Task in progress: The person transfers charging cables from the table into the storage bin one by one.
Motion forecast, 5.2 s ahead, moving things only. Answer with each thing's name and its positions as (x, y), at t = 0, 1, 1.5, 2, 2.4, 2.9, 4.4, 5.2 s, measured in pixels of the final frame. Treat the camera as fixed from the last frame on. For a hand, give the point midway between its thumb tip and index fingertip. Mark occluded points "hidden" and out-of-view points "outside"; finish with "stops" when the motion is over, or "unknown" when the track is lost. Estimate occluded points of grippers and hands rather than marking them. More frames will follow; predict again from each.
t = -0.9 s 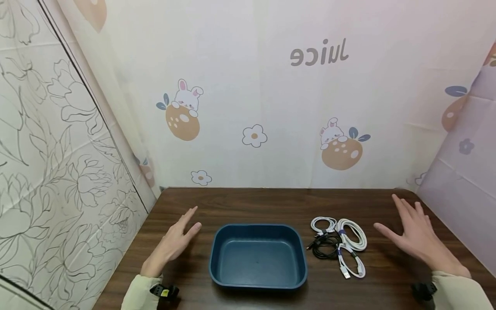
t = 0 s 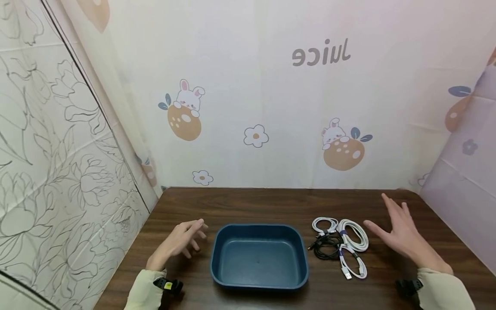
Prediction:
left hand: (211, 225) (217, 240) (220, 240) stops
right hand: (385, 209) (385, 209) (386, 209) (387, 209) (388, 208) (388, 208) (376, 216) (370, 224)

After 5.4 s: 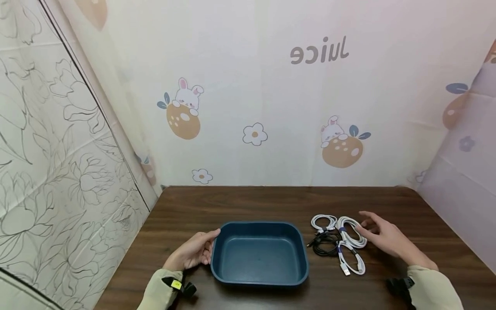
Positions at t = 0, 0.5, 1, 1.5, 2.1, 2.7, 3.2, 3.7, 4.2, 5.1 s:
large coiled white cable: (352, 232) (352, 232) (352, 232) (351, 233) (351, 236) (355, 233) (354, 231) (353, 231) (343, 228) (325, 218)
right hand: (368, 222) (366, 229) (368, 231) (367, 232) (369, 232) (371, 230) (372, 229) (369, 227) (360, 225) (343, 214)

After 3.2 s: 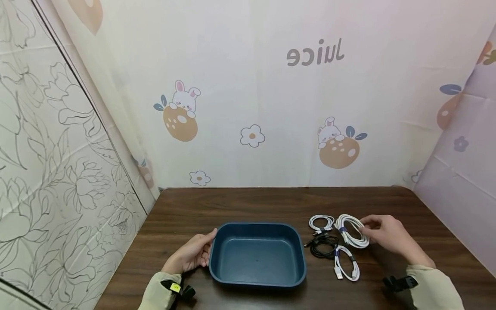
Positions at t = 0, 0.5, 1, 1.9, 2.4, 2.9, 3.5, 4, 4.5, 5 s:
large coiled white cable: (352, 232) (350, 231) (341, 228) (323, 219) (315, 216) (305, 213) (294, 214) (282, 217) (271, 218) (264, 223)
right hand: (369, 229) (367, 227) (357, 225) (340, 215) (333, 211) (321, 209) (309, 209) (297, 212) (284, 213) (276, 216)

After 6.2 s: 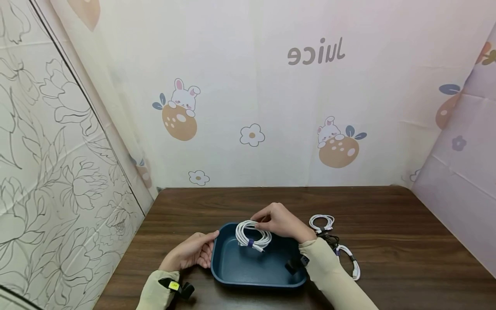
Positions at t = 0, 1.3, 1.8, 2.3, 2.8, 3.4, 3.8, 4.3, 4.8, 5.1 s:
large coiled white cable: (253, 235) (246, 251) (242, 255) (238, 256) stops
right hand: (260, 226) (251, 242) (249, 246) (247, 248) (244, 249) (245, 247) (249, 239) (258, 222) (270, 217) (277, 217)

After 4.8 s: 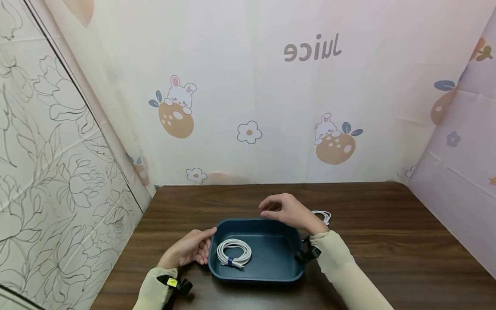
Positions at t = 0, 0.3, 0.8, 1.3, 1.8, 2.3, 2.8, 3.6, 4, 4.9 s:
right hand: (267, 213) (274, 213) (284, 216) (305, 216) (322, 208) (334, 205) (333, 209) (334, 218) stops

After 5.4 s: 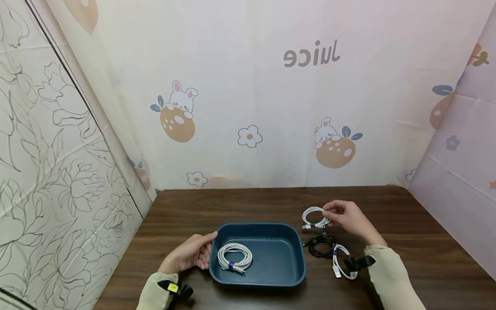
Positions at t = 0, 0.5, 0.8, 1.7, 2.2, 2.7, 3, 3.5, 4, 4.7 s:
small coiled white cable: (315, 218) (308, 216) (303, 216) (289, 207) (275, 210) (261, 223) (256, 230) (250, 235) (245, 241) (245, 258)
right hand: (332, 214) (324, 210) (318, 210) (304, 202) (290, 206) (275, 216) (270, 222) (263, 227) (257, 232) (255, 247)

